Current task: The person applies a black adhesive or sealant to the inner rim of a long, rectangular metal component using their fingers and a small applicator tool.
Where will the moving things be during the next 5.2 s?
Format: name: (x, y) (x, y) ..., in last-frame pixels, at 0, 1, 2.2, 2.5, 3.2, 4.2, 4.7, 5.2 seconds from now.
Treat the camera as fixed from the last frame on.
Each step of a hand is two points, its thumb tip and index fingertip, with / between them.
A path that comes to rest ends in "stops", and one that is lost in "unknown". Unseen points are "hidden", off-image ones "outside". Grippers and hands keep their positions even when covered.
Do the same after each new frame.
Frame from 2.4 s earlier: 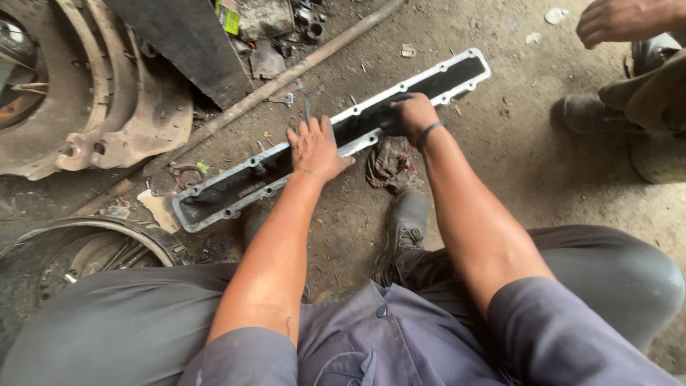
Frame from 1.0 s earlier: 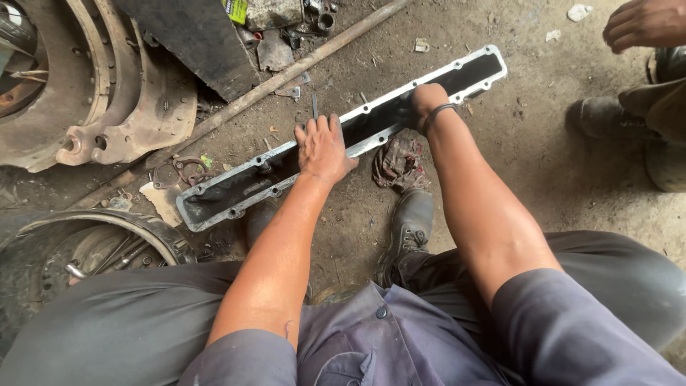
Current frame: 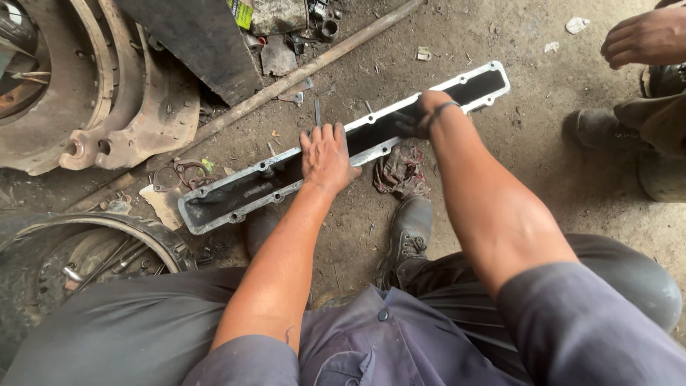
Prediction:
small black applicator pad: (408, 120) (412, 122) (408, 120) (403, 117) (403, 103) (399, 111) (394, 116) (400, 108)
right hand: (420, 102)/(408, 107) (419, 102)/(408, 105) (417, 103)/(401, 110) (416, 97)/(396, 102) (397, 88)/(397, 94) (390, 118)/(397, 113) (385, 117)/(385, 120) (395, 114)/(403, 117)

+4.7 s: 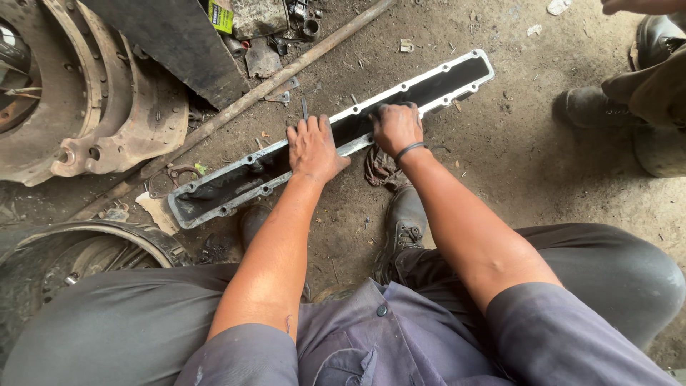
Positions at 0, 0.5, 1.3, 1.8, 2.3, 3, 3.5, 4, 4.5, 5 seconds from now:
small black applicator pad: (379, 110) (385, 103) (386, 103) (392, 91) (394, 91) (380, 112) (400, 92) (387, 99) (386, 93) (384, 94)
right hand: (370, 112)/(371, 115) (381, 108)/(389, 111) (377, 104)/(385, 101) (384, 96)/(391, 91) (385, 95)/(390, 93) (373, 118)/(382, 113) (390, 94)/(394, 93) (376, 101)/(382, 106) (376, 98)/(385, 100) (373, 95)/(380, 93)

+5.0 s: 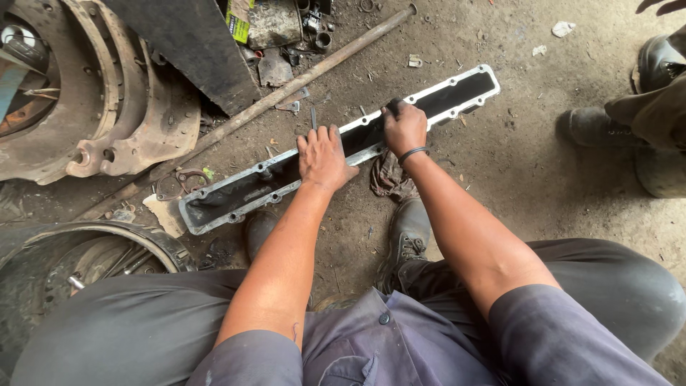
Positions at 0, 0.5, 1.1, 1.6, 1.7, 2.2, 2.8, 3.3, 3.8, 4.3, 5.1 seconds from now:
long rectangular metal engine cover: (341, 148) (341, 150) (341, 149) (340, 150) (341, 149) (341, 149) (340, 149) (341, 148) (342, 148) (345, 150) (336, 163)
small black applicator pad: (394, 106) (407, 106) (385, 113) (401, 105) (396, 109) (389, 113) (396, 109) (386, 123) (361, 134) (408, 114) (369, 138)
left hand: (358, 174)/(329, 131) (357, 176)/(329, 133) (357, 175)/(329, 133) (356, 175)/(329, 135) (357, 175)/(329, 134) (358, 176)/(327, 134) (356, 174)/(330, 132) (357, 175)/(329, 133) (352, 173)/(330, 131) (355, 176)/(333, 129) (365, 161)/(356, 134)
right hand: (384, 107)/(390, 105) (397, 106)/(404, 109) (376, 115)/(383, 116) (392, 106)/(395, 107) (386, 108)/(390, 109) (380, 114)/(389, 120) (385, 114)/(394, 111) (387, 126)/(386, 129) (356, 139)/(359, 137) (402, 118)/(410, 119) (374, 127)/(370, 128)

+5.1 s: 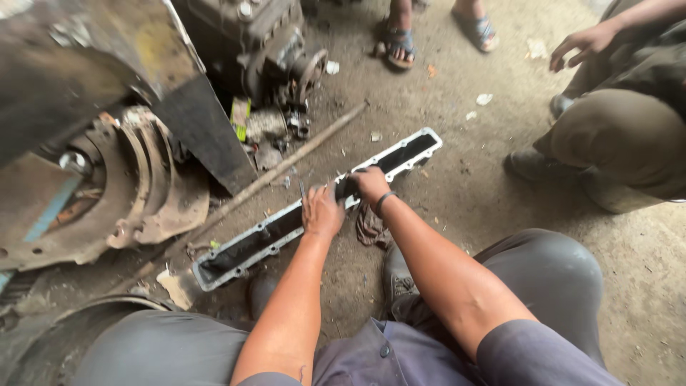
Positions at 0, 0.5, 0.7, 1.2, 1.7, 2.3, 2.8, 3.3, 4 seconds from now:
small black applicator pad: (346, 187) (354, 196) (380, 189) (350, 197) (333, 197) (336, 190) (366, 179) (366, 177) (356, 180)
left hand: (343, 202)/(333, 183) (334, 210)/(327, 205) (317, 199)/(310, 198) (317, 186)/(316, 189) (317, 182)/(316, 187) (321, 185)/(315, 191) (331, 188)/(317, 186) (332, 194)/(314, 182) (336, 197)/(317, 183)
right hand: (348, 177)/(346, 179) (354, 202)/(359, 197) (375, 176)/(371, 178) (350, 190)/(347, 192) (344, 203)/(341, 206) (350, 184)/(349, 186) (359, 178)/(363, 182) (356, 183)/(363, 179) (352, 187)/(357, 186)

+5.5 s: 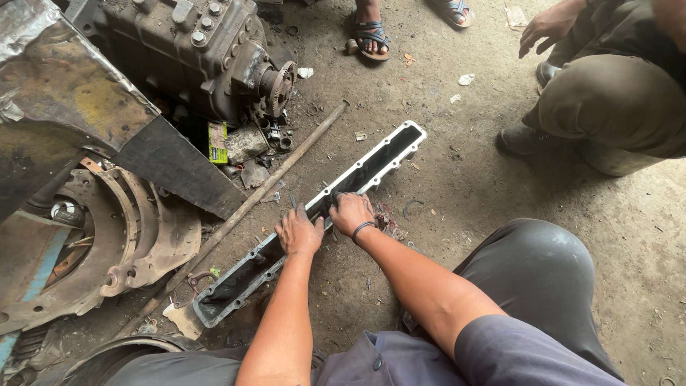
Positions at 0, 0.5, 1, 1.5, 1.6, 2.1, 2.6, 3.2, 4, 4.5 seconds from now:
small black applicator pad: (337, 198) (337, 199) (337, 198) (337, 200) (337, 200) (338, 199) (358, 178) (358, 175) (351, 175) (351, 185)
left hand: (322, 220)/(299, 205) (322, 220)/(299, 204) (321, 220)/(299, 205) (323, 221)/(300, 205) (322, 221)/(299, 205) (333, 236)/(301, 203) (331, 237)/(300, 204) (327, 237)/(301, 205) stops
right hand: (333, 207)/(339, 205) (333, 207)/(337, 203) (333, 207)/(338, 205) (333, 208)/(338, 205) (333, 208)/(338, 206) (334, 207)/(339, 205) (353, 183)/(361, 182) (352, 176)/(360, 178) (353, 180)/(352, 177) (353, 192)/(357, 190)

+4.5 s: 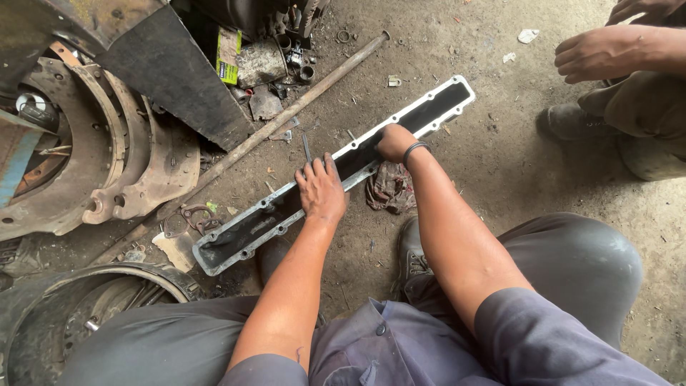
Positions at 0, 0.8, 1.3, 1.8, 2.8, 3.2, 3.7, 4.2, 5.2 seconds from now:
long rectangular metal engine cover: (336, 174) (337, 174) (336, 175) (334, 178) (332, 173) (332, 172) (340, 169) (307, 182) (302, 181)
small black applicator pad: (379, 137) (367, 147) (377, 141) (421, 124) (430, 117) (429, 109) (419, 114) (398, 119) (391, 134)
left hand: (342, 190)/(322, 151) (337, 190)/(321, 152) (333, 188)/(321, 154) (337, 191)/(322, 156) (351, 190)/(324, 149) (349, 190)/(326, 149) (347, 193)/(325, 152) (315, 209)/(293, 160) (332, 198)/(312, 154)
right hand: (380, 146)/(383, 144) (375, 152)/(375, 151) (383, 144)/(381, 145) (406, 135)/(403, 132) (430, 121)/(424, 113) (428, 114)/(425, 106) (419, 115)/(416, 111) (391, 124)/(390, 125) (388, 136)/(388, 132)

